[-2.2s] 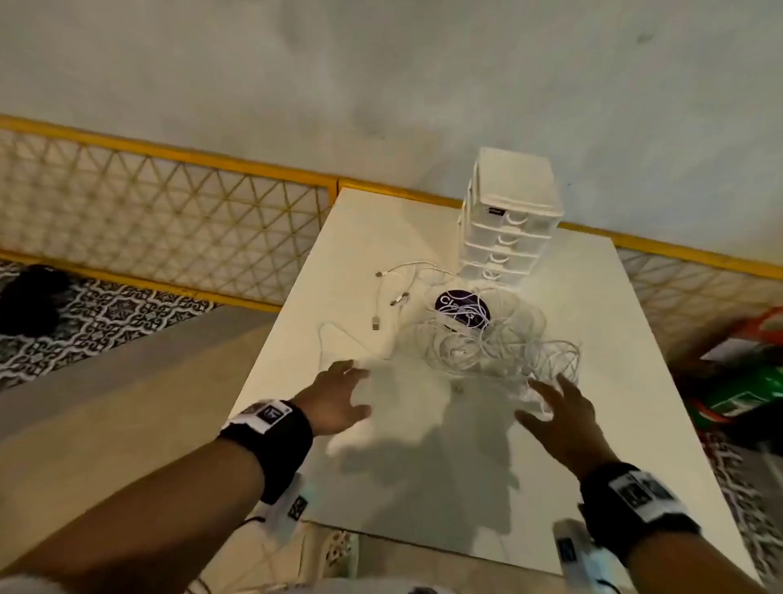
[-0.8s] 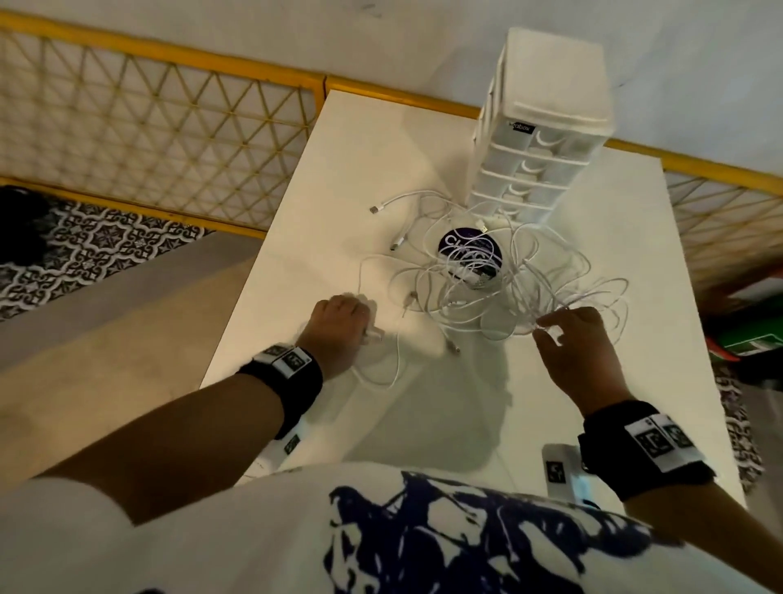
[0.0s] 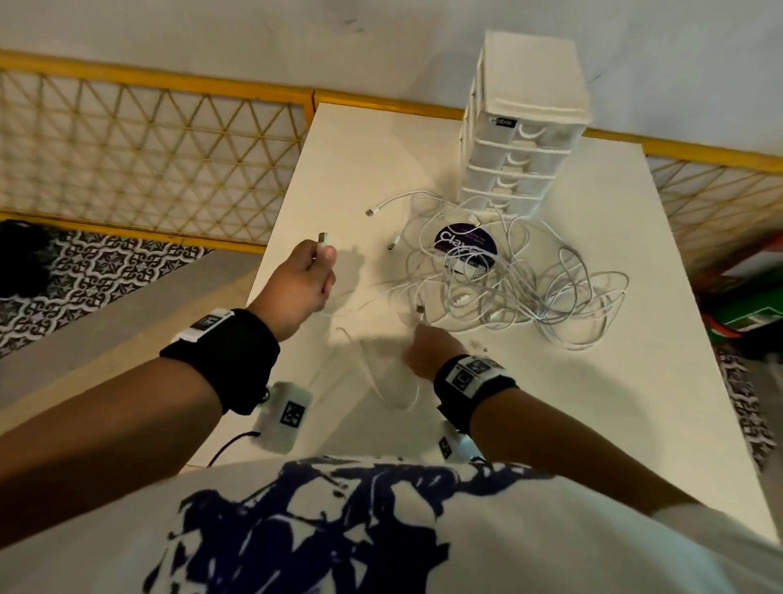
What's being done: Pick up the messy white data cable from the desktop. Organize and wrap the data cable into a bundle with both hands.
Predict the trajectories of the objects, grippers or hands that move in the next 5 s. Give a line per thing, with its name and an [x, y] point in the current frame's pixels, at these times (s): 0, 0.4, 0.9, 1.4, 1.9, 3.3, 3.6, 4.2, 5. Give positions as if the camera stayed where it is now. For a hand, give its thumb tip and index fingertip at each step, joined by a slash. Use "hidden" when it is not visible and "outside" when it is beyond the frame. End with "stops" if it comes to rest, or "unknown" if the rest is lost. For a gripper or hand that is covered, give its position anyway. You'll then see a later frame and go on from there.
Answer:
white data cable bunch: [489, 284] [490, 272] [488, 268] [437, 272] [421, 273] [481, 264] [437, 299] [457, 276] [471, 277]
left hand: [333, 244]/[328, 265] [364, 243]/[383, 273] [333, 192]/[342, 222] [298, 218]/[276, 230] [295, 226]/[279, 242] [316, 181]/[337, 206] [247, 118]/[272, 142] [201, 61]/[238, 89] [355, 145]/[357, 174]
right hand: [409, 351]/[416, 340] [444, 303]/[432, 308] [428, 305]/[440, 313] [411, 224]/[402, 221] [401, 221]/[398, 217] [334, 252]/[340, 261] [426, 256]/[421, 258] [527, 210]/[541, 220] [588, 171]/[584, 173]

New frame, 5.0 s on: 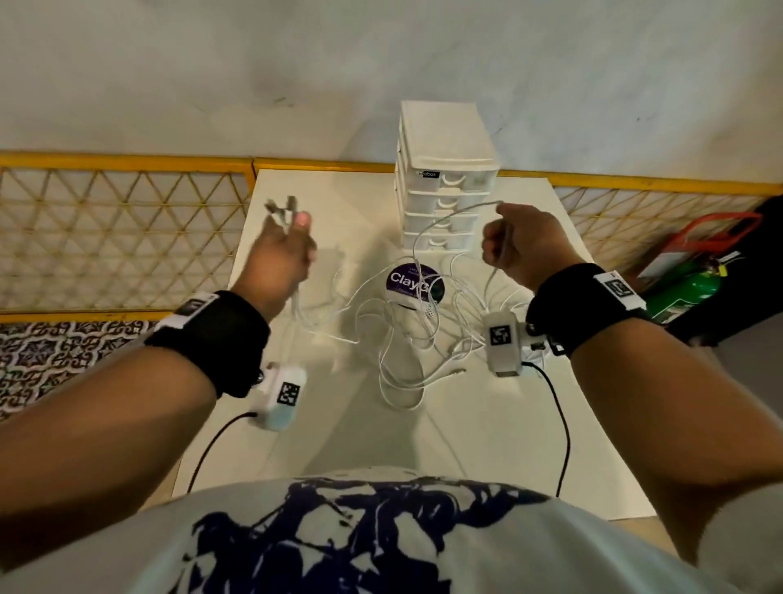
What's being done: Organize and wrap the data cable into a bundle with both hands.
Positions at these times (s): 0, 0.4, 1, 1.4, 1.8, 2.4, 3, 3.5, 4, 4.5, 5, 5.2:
white data cable bunch: [422, 312] [419, 320] [398, 319] [394, 319] [386, 320] [428, 323] [485, 323] [519, 328] [529, 331] [533, 333] [518, 328] [510, 329]
left hand: [299, 210]/[304, 235] [422, 227]/[435, 249] [326, 185]/[341, 216] [347, 208]/[363, 215] [378, 231]/[405, 233] [434, 247]/[444, 258] [498, 253]/[520, 261] [543, 251]/[549, 259] [566, 253]/[563, 256] [540, 260]/[555, 273] [542, 226]/[557, 263] [539, 229]/[538, 263]
right hand: [503, 210]/[500, 213] [457, 169]/[460, 162] [447, 283]/[444, 274] [447, 234]/[441, 230] [388, 232]/[399, 250] [420, 223]/[414, 169] [480, 240]/[477, 176] [526, 232]/[512, 193] [535, 222]/[535, 184] [516, 241]/[505, 175] [540, 200]/[494, 174] [534, 219]/[523, 218]

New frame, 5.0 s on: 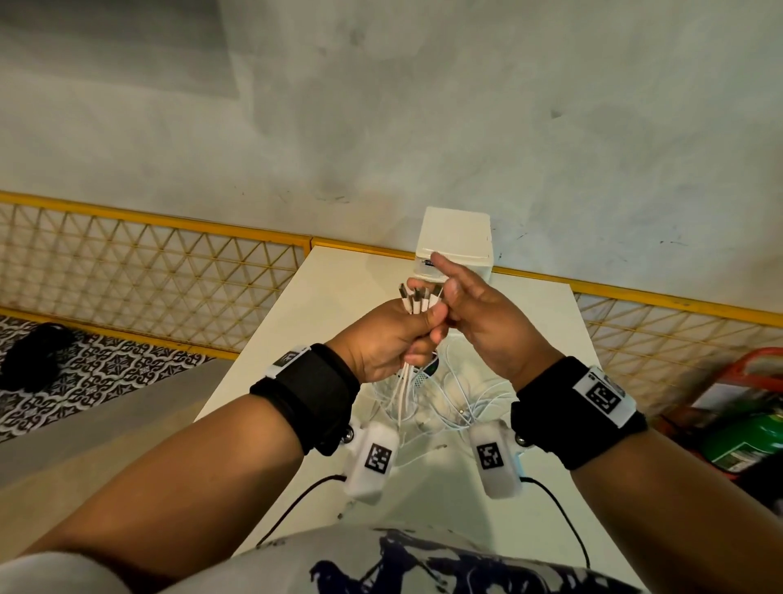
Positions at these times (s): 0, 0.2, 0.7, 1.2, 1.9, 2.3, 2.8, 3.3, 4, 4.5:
white data cable bunch: [418, 382] [411, 381] [407, 379] [399, 322] [384, 312] [400, 357] [390, 325] [377, 299] [370, 295] [329, 269]
left hand: [447, 302]/[447, 331] [445, 305]/[441, 331] [441, 329]/[443, 331] [398, 229]/[403, 235] [351, 215]/[355, 214] [315, 260]/[300, 280] [378, 260]/[389, 284] [362, 228]/[390, 235] [376, 220]/[399, 238] [216, 116]/[247, 147]
right hand: [441, 282]/[424, 261] [435, 295]/[435, 295] [403, 298]/[389, 279] [384, 333]/[377, 344] [368, 323]/[365, 330] [404, 284]/[412, 310] [397, 248]/[399, 274] [350, 312]/[364, 322] [352, 305]/[358, 324] [425, 393]/[437, 371]

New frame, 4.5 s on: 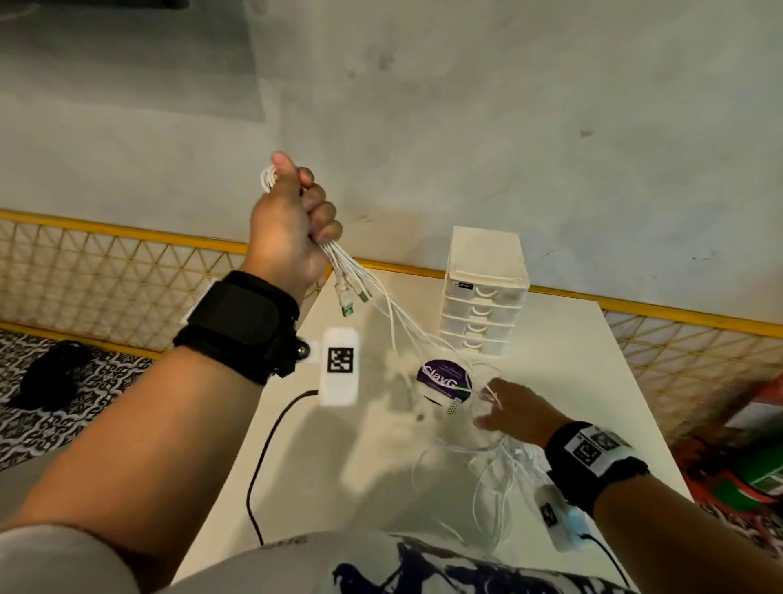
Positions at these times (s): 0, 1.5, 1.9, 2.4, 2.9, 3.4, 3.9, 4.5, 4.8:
white data cable bunch: [379, 300] [386, 293] [387, 297] [368, 300] [401, 328] [402, 316] [404, 314] [410, 309] [406, 295]
left hand: [277, 153]/[309, 184] [291, 165]/[325, 190] [297, 167]/[332, 194] [292, 174]/[321, 204] [432, 241]/[431, 282] [440, 233]/[446, 277] [426, 231]/[410, 271] [438, 238]/[434, 279] [382, 201]/[401, 232]
right hand: [473, 425]/[481, 401] [441, 338]/[446, 379] [430, 404]/[425, 383] [406, 361]/[407, 370] [414, 325]/[423, 320] [453, 283]/[459, 281] [461, 251]/[457, 276] [447, 243]/[415, 290] [425, 321]/[436, 314]

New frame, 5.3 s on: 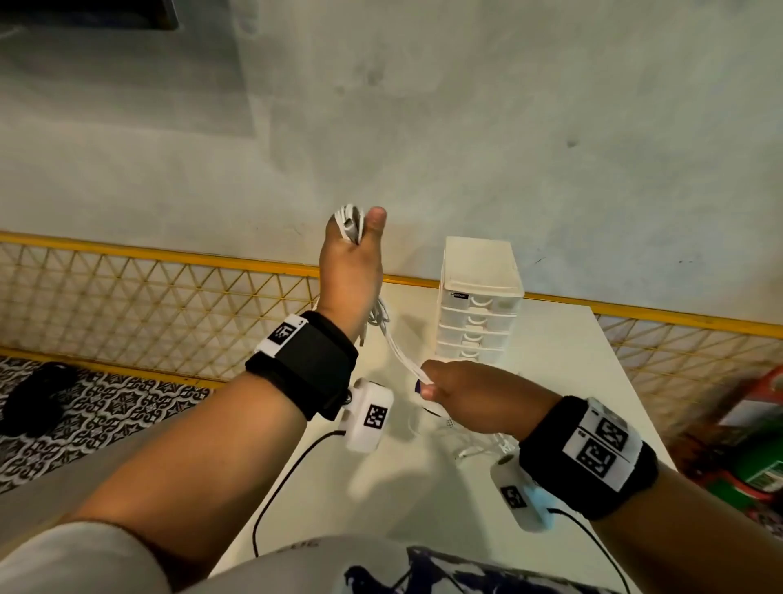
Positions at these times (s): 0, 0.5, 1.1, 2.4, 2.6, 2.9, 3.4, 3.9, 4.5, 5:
white data cable bunch: [379, 312] [415, 340] [410, 326] [404, 315] [381, 298] [355, 281] [398, 327] [417, 337] [432, 334] [416, 308]
left hand: [377, 199]/[367, 222] [415, 231]/[434, 293] [469, 293]/[452, 312] [375, 222]/[415, 246] [327, 193]/[362, 225] [279, 184]/[312, 213] [431, 248]/[416, 267] [482, 305]/[453, 311] [453, 254]/[466, 294] [377, 226]/[429, 247]
right hand: [421, 390]/[432, 397] [415, 329]/[434, 299] [467, 286]/[452, 282] [421, 322]/[419, 359] [445, 338]/[444, 377] [437, 384]/[436, 404] [425, 312]/[439, 321] [447, 283]/[462, 267] [447, 237]/[469, 246] [428, 297]/[442, 346]

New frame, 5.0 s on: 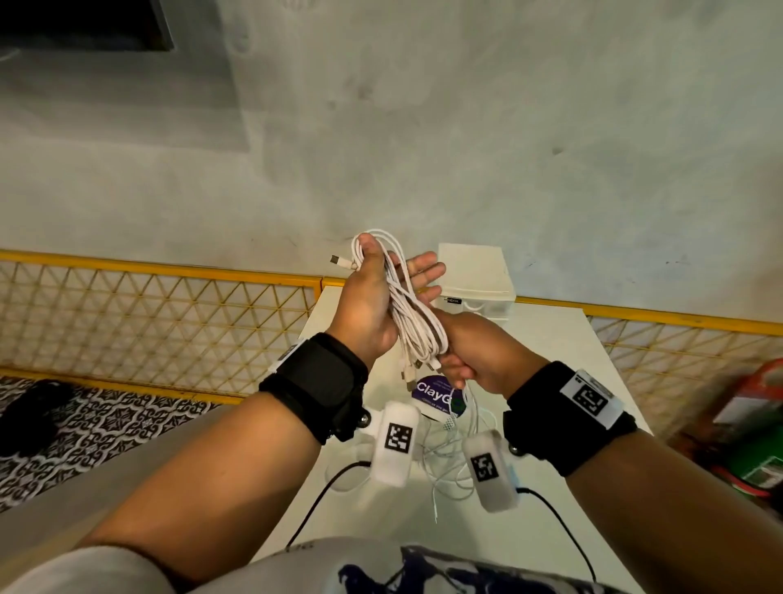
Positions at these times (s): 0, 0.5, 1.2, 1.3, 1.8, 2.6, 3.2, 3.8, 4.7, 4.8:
white data cable bunch: [409, 312] [363, 285] [392, 331] [401, 335] [413, 349] [372, 313] [360, 316] [354, 316] [347, 331] [338, 314]
left hand: [369, 234]/[419, 254] [293, 209]/[322, 224] [410, 248]/[394, 257] [414, 250]/[407, 273] [464, 313]/[440, 317] [338, 224]/[375, 259] [373, 237]/[389, 282] [370, 245]/[371, 276] [356, 268]/[374, 275] [335, 249]/[342, 264]
right hand: [419, 301]/[435, 349] [443, 365]/[446, 383] [426, 327]/[431, 340] [427, 303]/[432, 312] [432, 295]/[449, 276] [453, 306]/[481, 332] [430, 304]/[426, 288] [409, 290]/[401, 329] [353, 309]/[357, 360] [353, 339]/[352, 356]

